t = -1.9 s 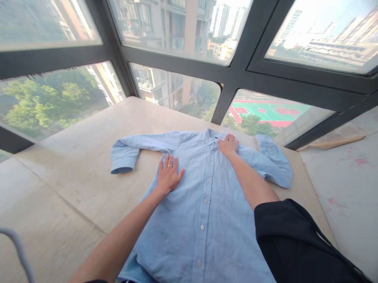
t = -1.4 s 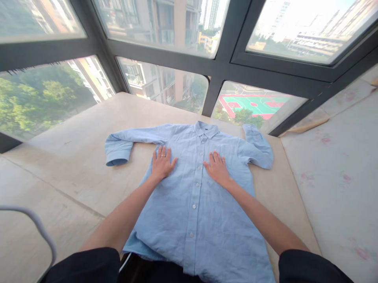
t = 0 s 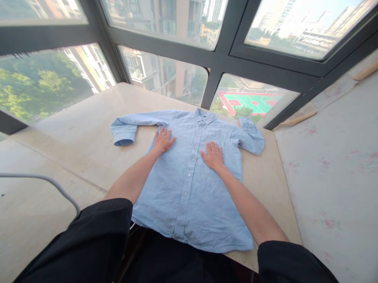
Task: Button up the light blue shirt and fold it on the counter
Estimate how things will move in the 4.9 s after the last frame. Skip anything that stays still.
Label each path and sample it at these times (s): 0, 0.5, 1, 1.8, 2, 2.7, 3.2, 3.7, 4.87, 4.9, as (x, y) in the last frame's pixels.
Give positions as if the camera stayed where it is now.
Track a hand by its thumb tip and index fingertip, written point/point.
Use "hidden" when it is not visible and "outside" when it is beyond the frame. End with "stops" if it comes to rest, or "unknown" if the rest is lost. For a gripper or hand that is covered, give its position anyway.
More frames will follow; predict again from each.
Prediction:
light blue button-up shirt: (189, 175) (189, 175) (189, 175) (189, 175) (189, 175) (183, 165) (180, 164) (183, 165) (184, 160) (184, 159)
left hand: (174, 137)/(170, 131) (180, 157)/(177, 149) (177, 193)/(173, 179) (163, 199)/(157, 185) (172, 191)/(165, 182) (211, 186)/(213, 180) (211, 187)/(212, 180) (211, 185)/(212, 180) (237, 150)/(239, 151) (237, 151)/(238, 152)
right hand: (202, 151)/(208, 143) (204, 153)/(209, 145) (201, 188)/(201, 176) (204, 209)/(206, 193) (203, 209)/(205, 192) (251, 152)/(249, 147) (254, 149)/(255, 147) (248, 145)/(245, 145) (260, 136)/(260, 138) (261, 135)/(260, 138)

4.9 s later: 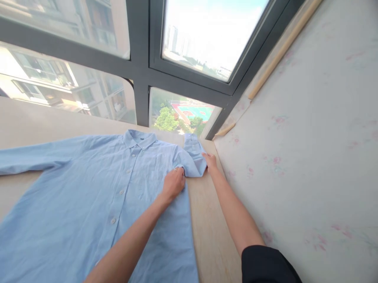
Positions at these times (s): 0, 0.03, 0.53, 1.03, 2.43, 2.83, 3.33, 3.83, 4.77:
light blue button-up shirt: (117, 204) (117, 202) (116, 202) (110, 215) (88, 271) (90, 266) (94, 262) (92, 265) (105, 229)
left hand: (182, 174)/(184, 175) (182, 175)/(184, 175) (181, 177)/(184, 177) (187, 148)/(182, 144) (84, 181)/(85, 179) (89, 202)/(88, 200) (125, 202)/(129, 202) (106, 210)/(116, 204) (166, 182)/(166, 169)
right hand: (203, 151)/(203, 153) (203, 151)/(203, 153) (207, 143)/(205, 143) (176, 168)/(172, 169) (164, 184)/(162, 178) (178, 176)/(178, 169) (171, 181)/(167, 168) (175, 175)/(175, 162) (170, 162)/(162, 154)

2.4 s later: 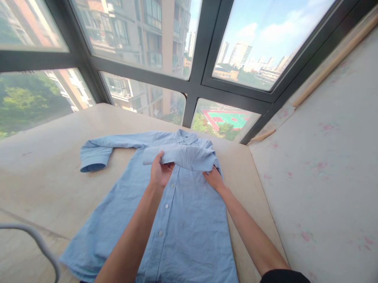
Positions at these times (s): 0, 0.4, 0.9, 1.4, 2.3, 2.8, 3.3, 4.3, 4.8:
light blue button-up shirt: (167, 203) (167, 201) (171, 198) (170, 200) (167, 190) (170, 183) stops
left hand: (166, 153)/(166, 153) (163, 168)/(163, 167) (184, 172)/(186, 173) (175, 173)/(179, 172) (205, 170)/(206, 160) (206, 174)/(208, 178) (202, 150)/(206, 148) (204, 143)/(203, 145) (201, 141)/(203, 142)
right hand: (203, 172)/(201, 167) (215, 168)/(215, 162) (209, 170)/(207, 159) (213, 166)/(214, 156) (208, 156)/(202, 150) (213, 153)/(208, 147) (216, 147)/(217, 143) (211, 147)/(208, 145) (214, 148)/(213, 149)

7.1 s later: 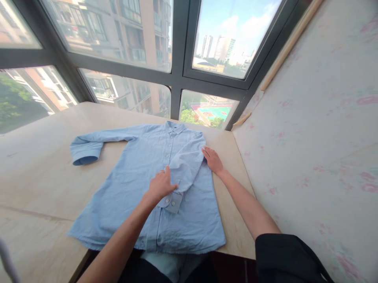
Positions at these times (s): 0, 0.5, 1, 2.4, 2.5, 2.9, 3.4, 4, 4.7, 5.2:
light blue button-up shirt: (162, 184) (166, 181) (161, 185) (157, 176) (157, 176) (159, 178) (160, 182) (160, 182) (160, 182) (162, 186)
left hand: (176, 184)/(169, 167) (178, 193)/(175, 182) (152, 176)/(160, 167) (201, 135)/(200, 136) (200, 133)/(198, 134) (200, 133)/(198, 133) (209, 142)/(207, 138) (198, 144)/(195, 137) (167, 170)/(161, 163) (151, 177)/(148, 175)
right hand: (208, 157)/(201, 150) (205, 158)/(203, 156) (205, 158)/(203, 158) (210, 157)/(205, 153) (210, 157)/(206, 154) (211, 159)/(209, 161) (207, 159)/(201, 152) (201, 162)/(197, 156) stops

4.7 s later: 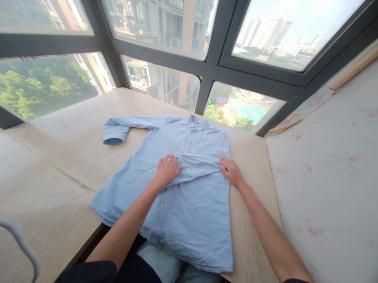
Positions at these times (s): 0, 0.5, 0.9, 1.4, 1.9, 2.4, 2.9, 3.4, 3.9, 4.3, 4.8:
light blue button-up shirt: (174, 179) (174, 180) (175, 183) (172, 178) (174, 174) (174, 168) (172, 169) (172, 168) (172, 171) (171, 173) (171, 174)
left hand: (181, 166)/(177, 158) (164, 171)/(163, 167) (188, 179)/(187, 166) (192, 184)/(193, 172) stops
right hand: (220, 166)/(217, 160) (221, 166)/(217, 160) (218, 153)/(215, 152) (225, 134)/(225, 127) (226, 135)/(224, 134) (228, 132)/(225, 132) (222, 140)/(226, 145) (229, 156)/(228, 155) (228, 159)/(223, 155) (234, 158)/(233, 160) (227, 147)/(225, 147)

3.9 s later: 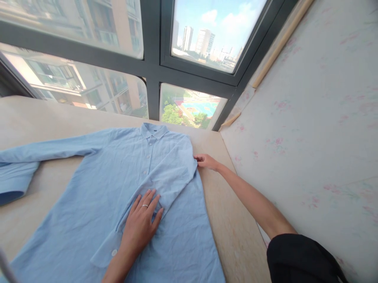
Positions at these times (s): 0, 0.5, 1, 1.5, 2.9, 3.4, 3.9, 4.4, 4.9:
light blue button-up shirt: (135, 200) (135, 203) (135, 205) hidden (140, 197) (140, 200) (137, 199) (139, 201) (139, 207)
right hand: (195, 165)/(189, 161) (200, 160)/(200, 163) (191, 151)/(190, 151) unknown

